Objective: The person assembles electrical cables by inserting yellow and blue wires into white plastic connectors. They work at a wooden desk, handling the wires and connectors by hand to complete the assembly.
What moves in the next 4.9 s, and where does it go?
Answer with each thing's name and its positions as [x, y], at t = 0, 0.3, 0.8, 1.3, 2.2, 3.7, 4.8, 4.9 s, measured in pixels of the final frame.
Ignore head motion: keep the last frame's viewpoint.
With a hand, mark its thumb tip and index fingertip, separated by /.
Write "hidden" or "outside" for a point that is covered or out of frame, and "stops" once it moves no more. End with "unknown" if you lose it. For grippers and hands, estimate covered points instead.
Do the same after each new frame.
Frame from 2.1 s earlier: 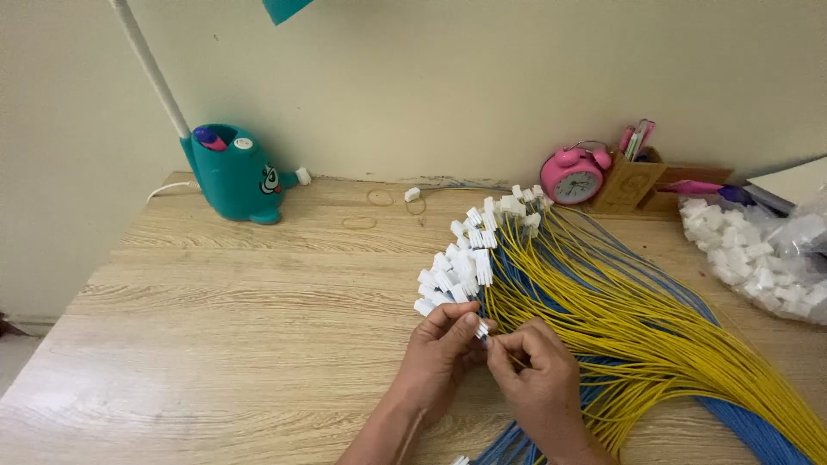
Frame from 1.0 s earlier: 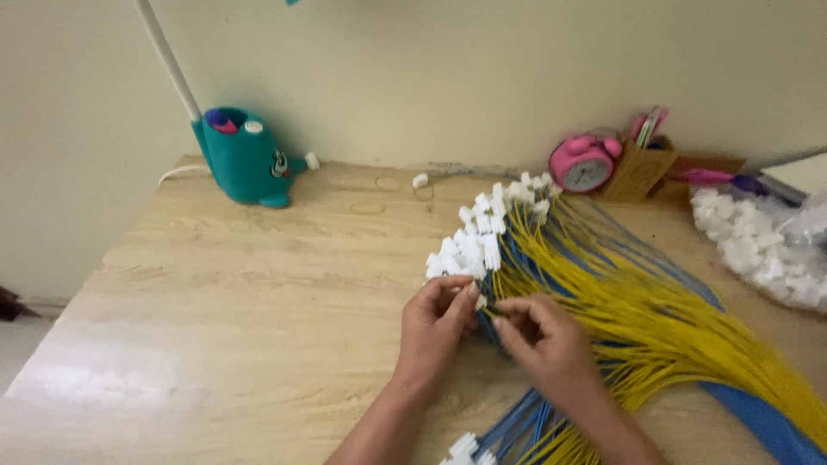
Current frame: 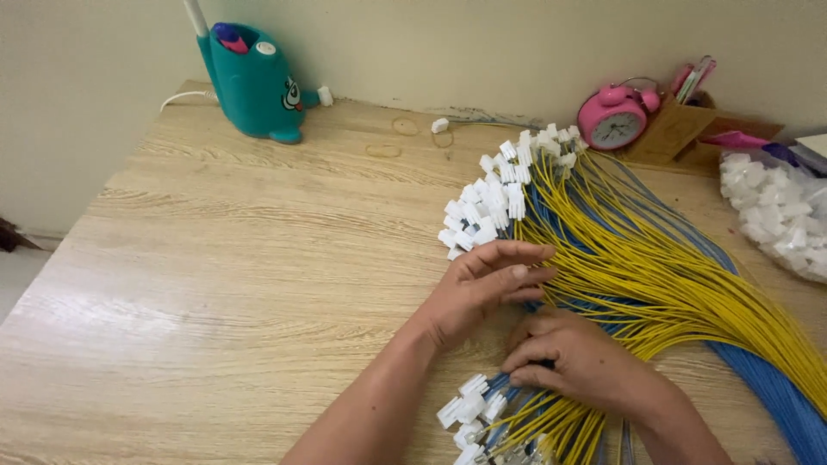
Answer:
white connector with blue wire: [473, 386] [467, 381] [527, 245] [514, 254] stops
left hand: [525, 272]/[542, 253] [511, 269]/[543, 239] [507, 251]/[528, 230] [512, 259]/[516, 242] [516, 258]/[513, 244] [513, 247]/[530, 238] [512, 251]/[523, 236] [511, 250]/[522, 236]
right hand: [507, 383]/[503, 374] [509, 368]/[514, 370] [548, 288]/[546, 303] [538, 292]/[533, 314] [535, 299]/[539, 299] [550, 295]/[546, 281] [505, 426]/[507, 423] [501, 421]/[507, 421]

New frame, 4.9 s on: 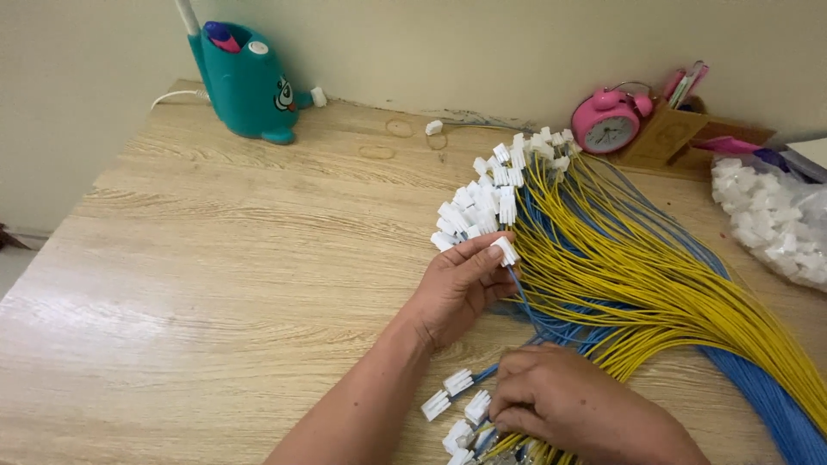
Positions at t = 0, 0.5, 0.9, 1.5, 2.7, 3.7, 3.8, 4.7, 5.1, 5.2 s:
yellow wire with metal terminal: hidden [550, 290] [542, 283] [541, 285] [539, 286] [537, 289] [537, 288] [536, 284] stops
right hand: [489, 423]/[495, 424] [562, 297]/[551, 304] [549, 286]/[552, 300] [550, 286]/[553, 304] [545, 290]/[550, 304] [544, 294]/[551, 312] [543, 293]/[551, 313] [540, 288]/[553, 312] [539, 286]/[535, 296] [541, 285]/[541, 303]

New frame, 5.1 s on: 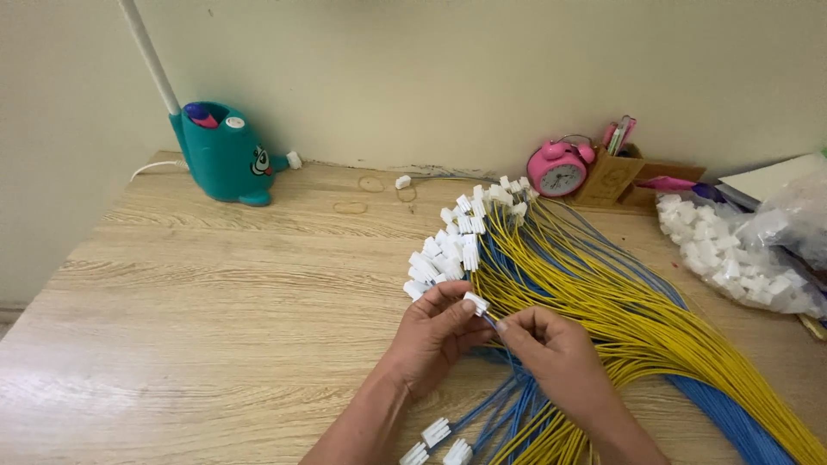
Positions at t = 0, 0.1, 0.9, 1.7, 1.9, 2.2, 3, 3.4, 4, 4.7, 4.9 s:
white connector with blue wire: [435, 433] [435, 433] [435, 433] [435, 433] [435, 433] [435, 433] [435, 433] [441, 392] [489, 308] [481, 307] [480, 307]
left hand: [473, 307]/[470, 290] [471, 306]/[468, 288] [477, 307]/[473, 291] [484, 309]/[478, 296] [478, 305]/[476, 290] [473, 300]/[473, 286] [460, 290]/[465, 277] [451, 284]/[468, 276] [480, 313]/[484, 297] [477, 305]/[483, 291] [476, 304]/[482, 292]
right hand: [503, 325]/[501, 335] [505, 325]/[507, 341] [505, 323]/[500, 327] [506, 323]/[502, 331] [503, 318]/[498, 328] [500, 334]/[499, 328] [440, 427]/[432, 406] [453, 396]/[449, 384] [488, 329]/[493, 313] [492, 456]/[494, 456] [492, 458]/[491, 457]

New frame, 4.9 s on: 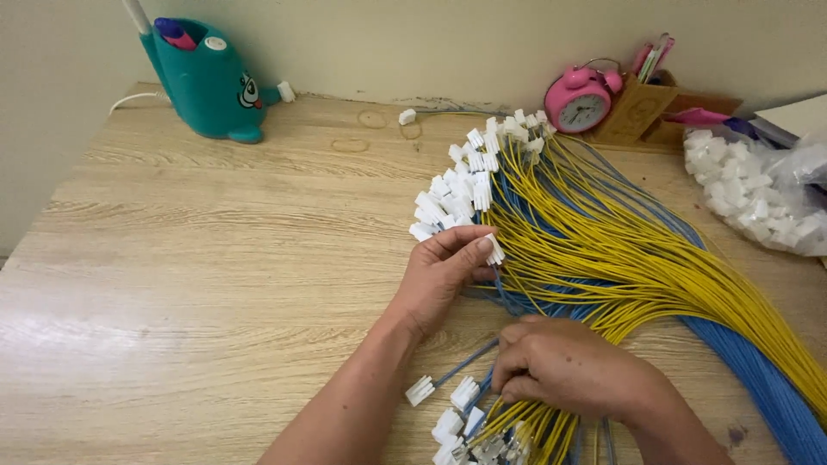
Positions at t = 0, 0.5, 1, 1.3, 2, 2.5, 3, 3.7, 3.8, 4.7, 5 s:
white connector with blue wire: [494, 249] [490, 245] [481, 244] [479, 243] [479, 246] [482, 245] [483, 243] [474, 238] stops
yellow wire with metal terminal: hidden [511, 280] [527, 247] [538, 241] [523, 263] [557, 258] [539, 259] [519, 255] stops
left hand: [489, 246]/[496, 233] [485, 239]/[489, 230] [474, 236]/[478, 224] [472, 238]/[474, 227] [475, 238]/[477, 228] [477, 235]/[478, 229] [477, 233]/[477, 226] [471, 227]/[471, 220] stops
right hand: [502, 397]/[501, 395] [523, 288]/[518, 292] [532, 254]/[534, 276] [545, 252]/[540, 269] [538, 265]/[530, 290] [565, 238]/[547, 285] [540, 251]/[521, 290] [531, 260]/[527, 278] [530, 262]/[537, 284] [527, 267]/[529, 275] [522, 266]/[525, 276]

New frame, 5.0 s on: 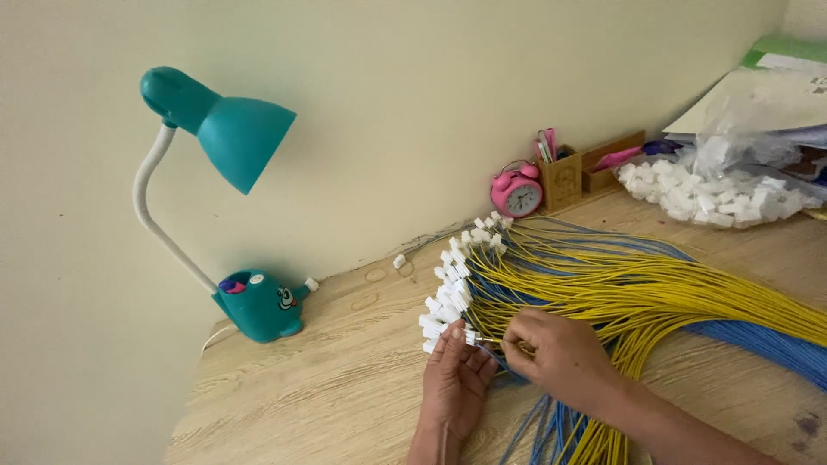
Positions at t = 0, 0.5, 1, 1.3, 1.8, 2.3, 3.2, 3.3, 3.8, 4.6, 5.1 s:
right hand: [506, 345]/[513, 352] [508, 347]/[518, 356] [498, 344]/[513, 352] [502, 344]/[514, 352] [495, 346]/[504, 351] [490, 348]/[503, 353] stops

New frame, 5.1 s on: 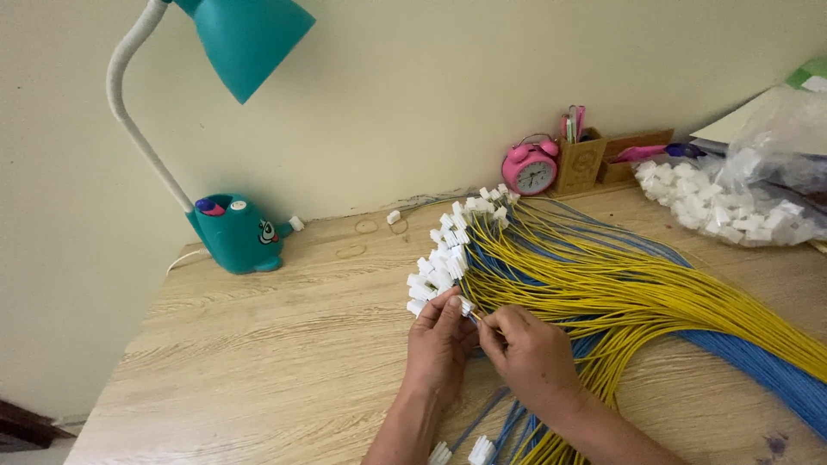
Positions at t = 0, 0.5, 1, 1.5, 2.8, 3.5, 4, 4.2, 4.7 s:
white connector with blue wire: [439, 455] [439, 455] [439, 455] [430, 438] [468, 286] [455, 291] stops
left hand: [458, 301]/[459, 293] [462, 302]/[463, 293] [453, 289]/[450, 278] [449, 297]/[445, 288] [448, 293]/[450, 274] [454, 295]/[460, 273] [451, 293]/[455, 282] stops
right hand: [483, 324]/[497, 338] [481, 323]/[495, 339] [489, 318]/[492, 312] [465, 418]/[466, 408] [488, 322]/[488, 330] [483, 327]/[483, 331] [483, 326]/[481, 330] [487, 330]/[482, 328] [515, 411]/[513, 411]

